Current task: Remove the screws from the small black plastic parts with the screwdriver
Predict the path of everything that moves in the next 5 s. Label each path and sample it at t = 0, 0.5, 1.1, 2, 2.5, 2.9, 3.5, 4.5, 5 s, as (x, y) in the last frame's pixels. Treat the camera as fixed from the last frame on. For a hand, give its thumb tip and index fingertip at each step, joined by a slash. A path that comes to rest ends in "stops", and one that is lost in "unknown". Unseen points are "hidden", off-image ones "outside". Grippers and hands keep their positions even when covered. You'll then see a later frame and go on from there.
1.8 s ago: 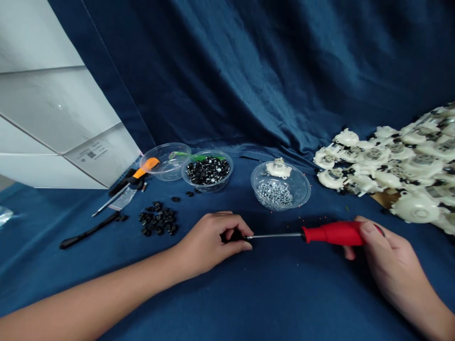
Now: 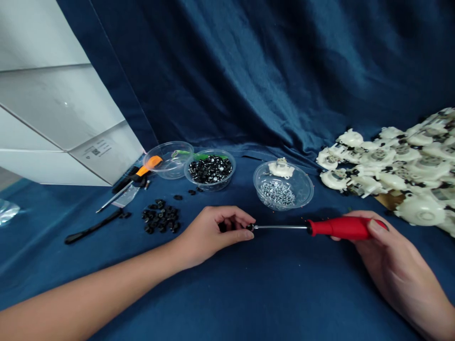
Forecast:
left hand: (255, 237)/(255, 226) (254, 236)/(256, 223) (253, 229)/(257, 221) (251, 223)/(258, 215) (252, 225)/(252, 220) (251, 228)/(252, 224) (250, 225)/(252, 221) (251, 227)/(252, 225) (251, 229)/(253, 226)
right hand: (367, 220)/(346, 218) (368, 219)/(345, 218) (369, 216)/(345, 218) (369, 222)/(349, 216) (366, 231)/(352, 220) (365, 230)/(349, 235) (359, 228)/(347, 225) (356, 231)/(349, 216) (354, 227)/(345, 224)

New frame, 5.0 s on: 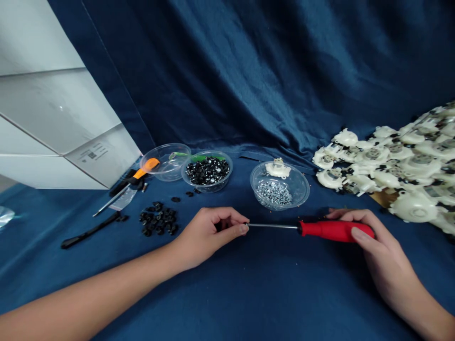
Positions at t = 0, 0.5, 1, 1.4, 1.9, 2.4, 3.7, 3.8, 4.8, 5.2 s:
red-handled screwdriver: (325, 230) (324, 228) (327, 232) (323, 229) (324, 234) (330, 236) (334, 239) (332, 238) (329, 233) (354, 231)
left hand: (248, 229)/(250, 226) (247, 228)/(249, 225) (249, 238)/(254, 229) (235, 234)/(250, 229) (195, 146)/(192, 144) (160, 225)/(166, 215) (164, 247)/(161, 236) (183, 257)/(183, 242) (238, 221)/(252, 221) (250, 233)/(258, 237)
right hand: (349, 225)/(341, 222) (347, 225)/(340, 234) (349, 218)/(346, 247) (357, 216)/(336, 242) (361, 216)/(335, 244) (368, 217)/(345, 222) (337, 258)/(337, 233) (333, 258)/(332, 230) (361, 232)/(327, 221) (381, 222)/(359, 219)

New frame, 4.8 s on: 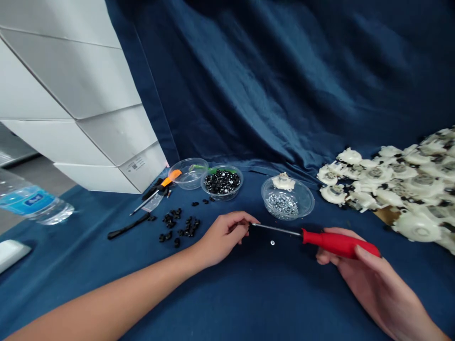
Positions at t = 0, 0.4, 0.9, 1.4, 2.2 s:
red-handled screwdriver: (328, 242) (351, 241) (354, 242) (351, 242) (343, 237)
small black plastic part: (249, 224) hidden hidden hidden (258, 229)
left hand: (248, 225)/(260, 226) (258, 236)/(265, 241) (263, 252)/(279, 248) (262, 252)/(278, 249) (257, 227)/(262, 230)
right hand: (355, 242)/(327, 231) (375, 234)/(355, 230) (375, 237)/(356, 232) (372, 239)/(354, 231) (368, 233)/(345, 227)

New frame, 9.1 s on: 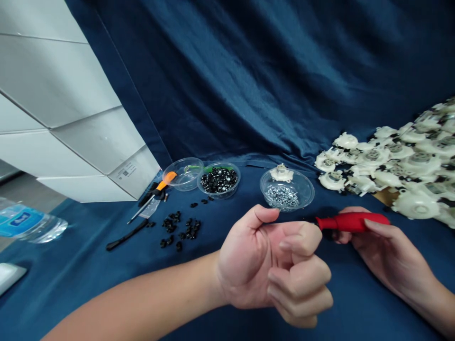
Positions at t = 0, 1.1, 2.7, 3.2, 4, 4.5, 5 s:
left hand: (285, 211)/(278, 252) (311, 240)/(303, 248) unknown

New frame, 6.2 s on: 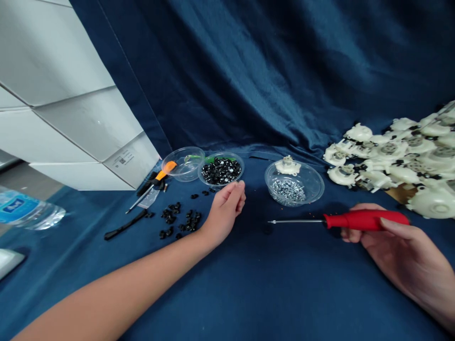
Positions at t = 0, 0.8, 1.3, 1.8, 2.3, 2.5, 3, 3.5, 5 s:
red-handled screwdriver: (352, 220) (352, 219) (350, 220) (352, 221) (354, 224) (371, 258) (303, 259) (301, 261) (296, 268)
left hand: (248, 183)/(243, 204) (263, 200)/(261, 212) (237, 179)/(239, 239) (210, 210)/(249, 238) (268, 211)/(261, 260) (280, 218)/(269, 246) (281, 219)/(271, 244) (283, 222)/(272, 245) (286, 234)/(277, 258)
right hand: (379, 216)/(356, 213) (378, 215)/(356, 211) (377, 212)/(356, 213) (379, 217)/(354, 213) (382, 215)/(359, 213) (387, 219)/(365, 228) (309, 222)/(288, 223) (309, 222)/(289, 225) (303, 228)/(287, 236)

